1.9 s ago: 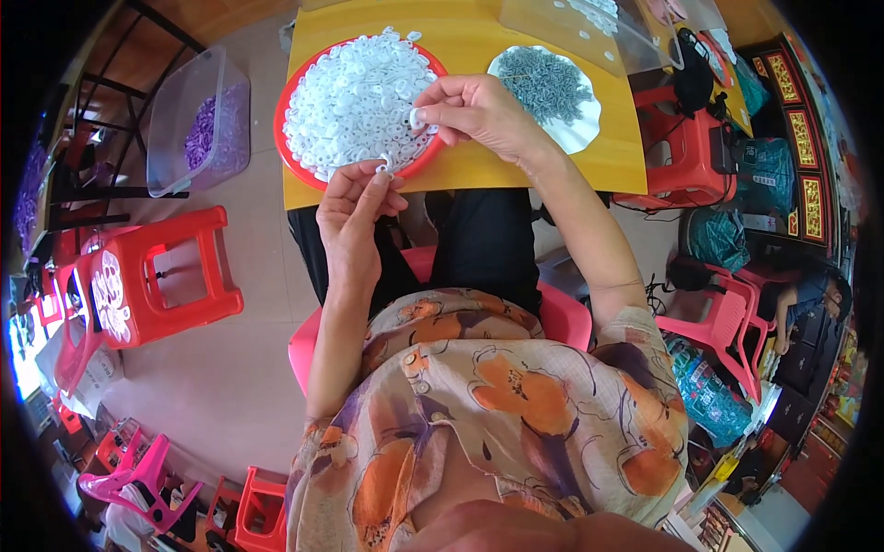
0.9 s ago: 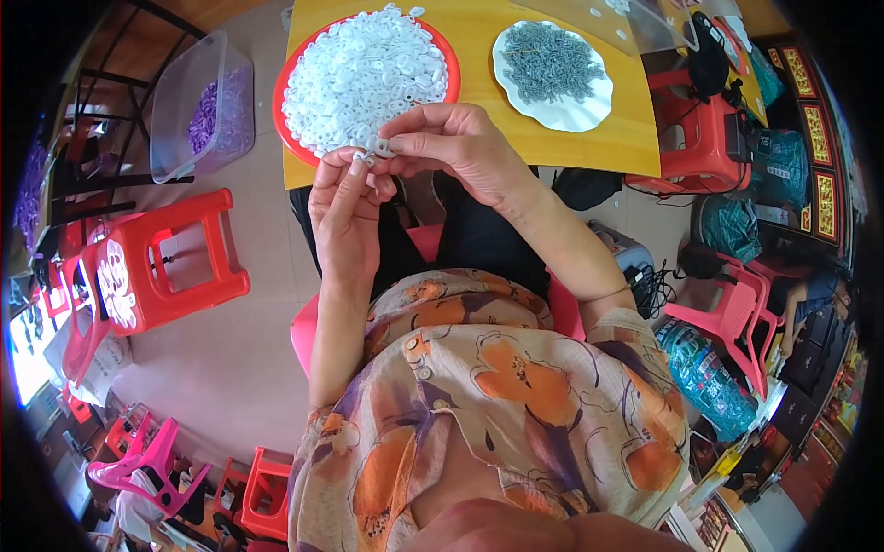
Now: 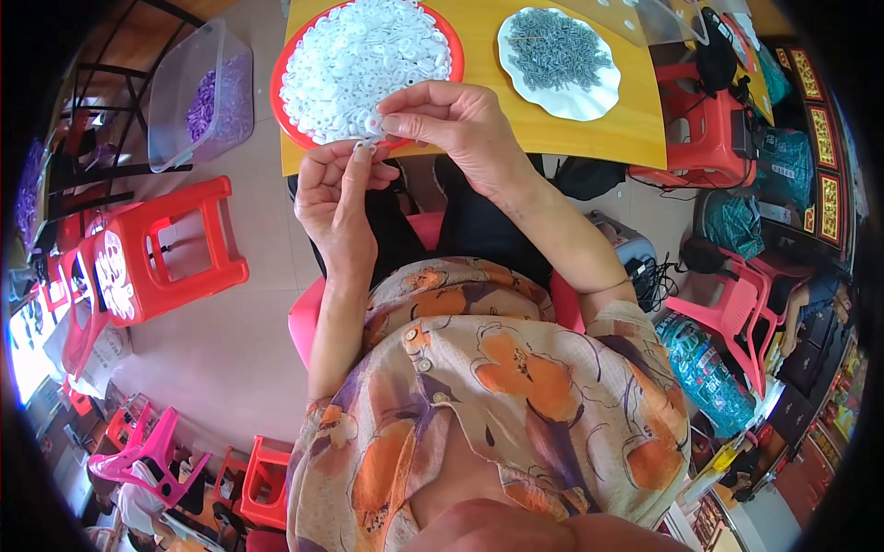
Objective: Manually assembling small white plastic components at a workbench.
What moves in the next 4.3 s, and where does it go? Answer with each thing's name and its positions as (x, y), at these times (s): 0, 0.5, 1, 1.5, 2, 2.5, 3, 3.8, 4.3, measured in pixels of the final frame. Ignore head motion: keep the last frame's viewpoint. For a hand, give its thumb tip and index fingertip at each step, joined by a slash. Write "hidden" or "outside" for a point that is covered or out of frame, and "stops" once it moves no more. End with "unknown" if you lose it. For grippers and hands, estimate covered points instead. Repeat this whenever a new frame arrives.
small white plastic clip half: (365, 145) (353, 146) (366, 149) (372, 144) (370, 143) (368, 140) (368, 165) (366, 154) (374, 168)
small white plastic clip half: (374, 124) (384, 124) (385, 127) (384, 131) (374, 137) (370, 134) (367, 157) (367, 145) (372, 161)
left hand: (365, 151)/(360, 145) (357, 151)/(352, 145) (365, 153)/(360, 145) (368, 151)/(365, 143) (372, 150)/(367, 144) (366, 149)/(364, 142) (377, 165)/(381, 131) (351, 153)/(370, 127) (353, 168)/(380, 142)
right hand: (397, 125)/(387, 111) (404, 120)/(392, 107) (402, 123)/(384, 107) (400, 125)/(378, 117) (390, 132)/(371, 115) (392, 136)/(384, 130) (388, 154)/(381, 158) (385, 165)/(398, 149) (380, 183)/(381, 155)

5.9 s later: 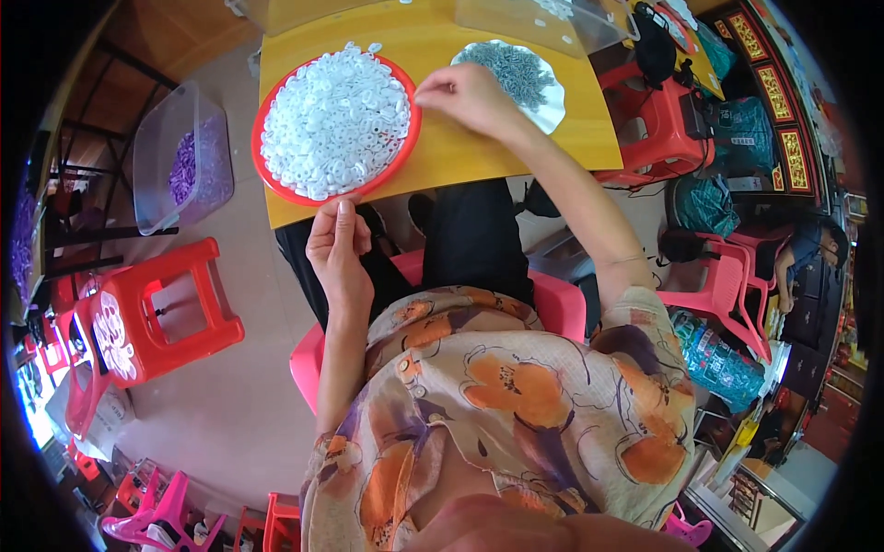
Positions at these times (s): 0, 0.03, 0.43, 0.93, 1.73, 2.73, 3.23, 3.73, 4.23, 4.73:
small white plastic clip half: hidden hidden hidden hidden (378, 186) (375, 187) (361, 195) stops
small metal spring: hidden hidden hidden hidden hidden (484, 129) (375, 188) stops
left hand: (347, 205)/(359, 199) (348, 206)/(360, 200) (348, 207)/(360, 201) (354, 201)/(367, 197) (380, 190)/(377, 183) (370, 193)/(371, 189) (359, 200)/(361, 194) stops
right hand: (429, 91)/(429, 90) (420, 102)/(419, 100) (392, 131)/(400, 129) (382, 131)/(392, 134) (491, 118)/(493, 115) (483, 133)/(486, 129) (388, 184)/(373, 165) (384, 186)/(367, 170) (384, 189)/(370, 172) (383, 191)/(375, 176)

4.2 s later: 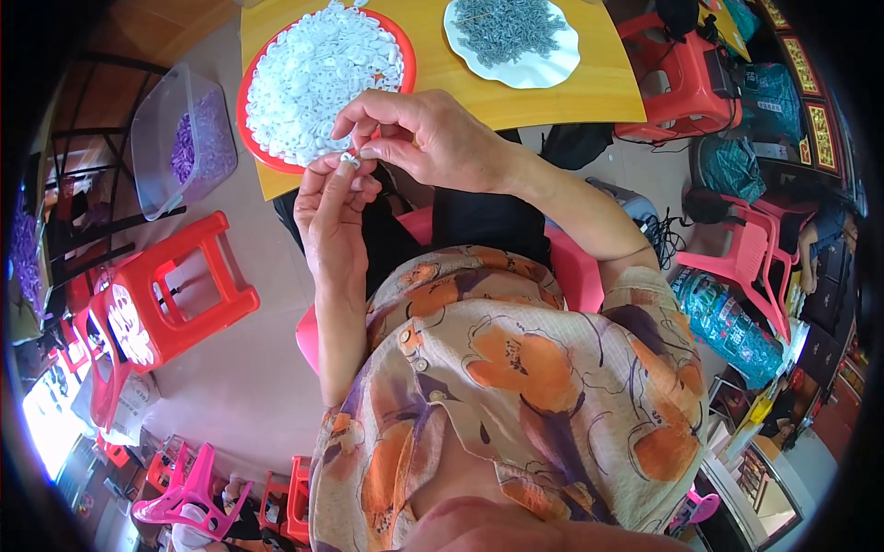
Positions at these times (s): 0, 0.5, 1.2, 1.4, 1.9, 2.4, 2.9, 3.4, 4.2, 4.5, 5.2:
small white plastic clip half: (349, 160) (349, 160) (355, 158) (354, 159) (353, 162) (363, 164) (377, 163) (347, 162) (344, 156) (347, 128) (342, 103)
small white plastic clip half: hidden hidden hidden hidden hidden hidden hidden hidden (366, 93) (353, 100) (345, 87)
small metal spring: (358, 153) (356, 153) (361, 153) (360, 152) (362, 157) (369, 158) (382, 159) hidden hidden hidden hidden
left hand: (342, 166)/(346, 160) (342, 166)/(346, 159) (353, 163)/(353, 156) (355, 162)/(352, 156) (355, 166)/(352, 159) (367, 168)/(363, 160) (377, 166)/(375, 159) (347, 163)/(348, 160) (342, 159)/(342, 155) (339, 138)/(341, 127) (332, 111)/(334, 102)
right hand: (371, 149)/(353, 133) (370, 152)/(360, 135) (374, 150)/(369, 133) (374, 148)/(369, 132) (382, 153)/(376, 146) (385, 157)/(387, 153) (396, 154)/(395, 150) (366, 98)/(366, 85) (369, 84)/(350, 88) (362, 95)/(340, 89) (355, 81)/(332, 74)

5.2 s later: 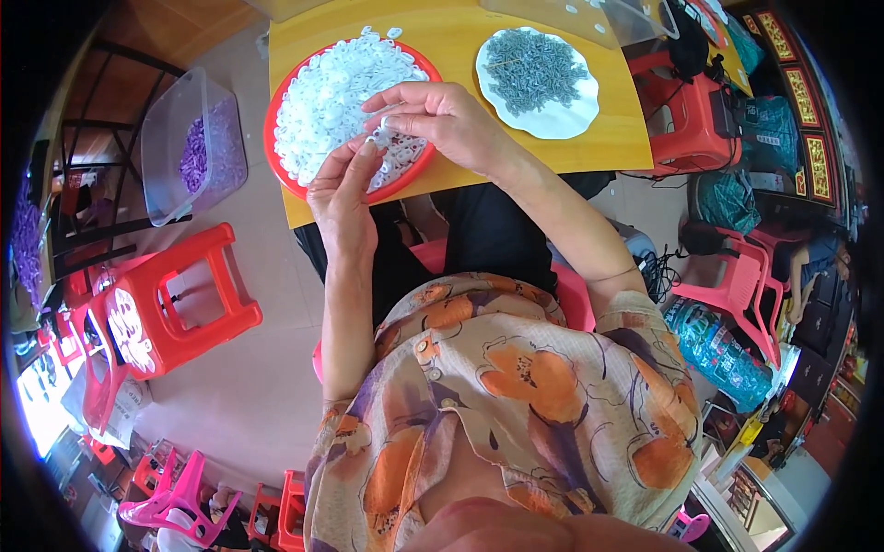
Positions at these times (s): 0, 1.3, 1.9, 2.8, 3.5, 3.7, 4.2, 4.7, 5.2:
small white plastic clip half: (377, 141) (370, 151) (360, 148) (358, 145) (367, 146) (367, 157) (359, 159) (364, 167) (366, 164)
small white plastic clip half: (384, 127) (380, 118) (370, 126) (359, 135) (368, 137) (366, 147) (358, 152) (363, 160) (363, 158)
left hand: (367, 149)/(368, 139) (360, 156)/(364, 147) (355, 156)/(358, 149) (357, 153)/(357, 150) (366, 152)/(364, 133) (370, 157)/(374, 126) (358, 160)/(371, 134) (364, 169)/(367, 141) (365, 167)/(363, 141)
right hand: (394, 123)/(371, 112) (395, 124)/(379, 112) (387, 121)/(372, 112) (382, 138)/(371, 123) (390, 139)/(380, 128) (390, 143)/(391, 123) (381, 148)/(399, 129) (387, 151)/(381, 133) (383, 161)/(375, 155)

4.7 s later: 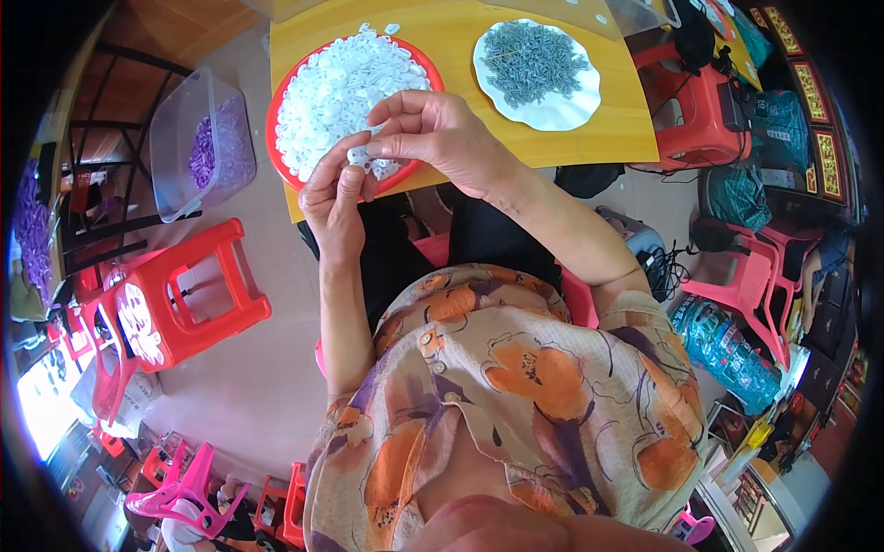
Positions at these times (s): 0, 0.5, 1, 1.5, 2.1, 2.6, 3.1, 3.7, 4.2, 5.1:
left hand: (360, 164)/(363, 136) (361, 161)/(359, 136) (335, 169)/(351, 140) (331, 177)/(361, 150) (326, 173)/(351, 144) (346, 164)/(354, 148) (353, 165)/(359, 166) (346, 171)/(356, 172) (349, 172)/(356, 173) (373, 167)/(364, 145)
right hand: (381, 145)/(374, 127) (377, 155)/(370, 149) (372, 184)/(372, 157) (372, 192)/(369, 162) (360, 185)/(366, 160) (366, 159)/(375, 162) (375, 150)/(372, 160) (381, 142)/(375, 160) (381, 148)/(375, 163) (386, 160)/(380, 172)

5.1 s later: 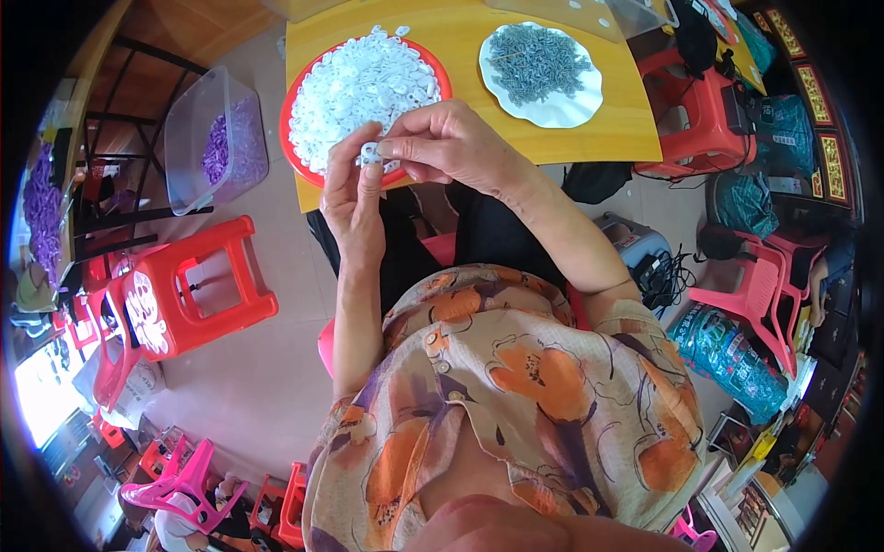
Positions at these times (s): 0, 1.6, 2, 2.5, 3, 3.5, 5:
left hand: (379, 156)/(372, 135) (350, 157)/(363, 133) (349, 160)/(361, 133) (351, 160)/(362, 136) (358, 162)/(372, 139) (362, 161)/(380, 136) (349, 169)/(368, 139)
right hand: (391, 148)/(386, 160) (384, 144)/(380, 159) (376, 165)/(376, 152) (380, 170)/(373, 147) (382, 176)/(375, 147) (386, 171)/(388, 150) (395, 148)/(389, 173)

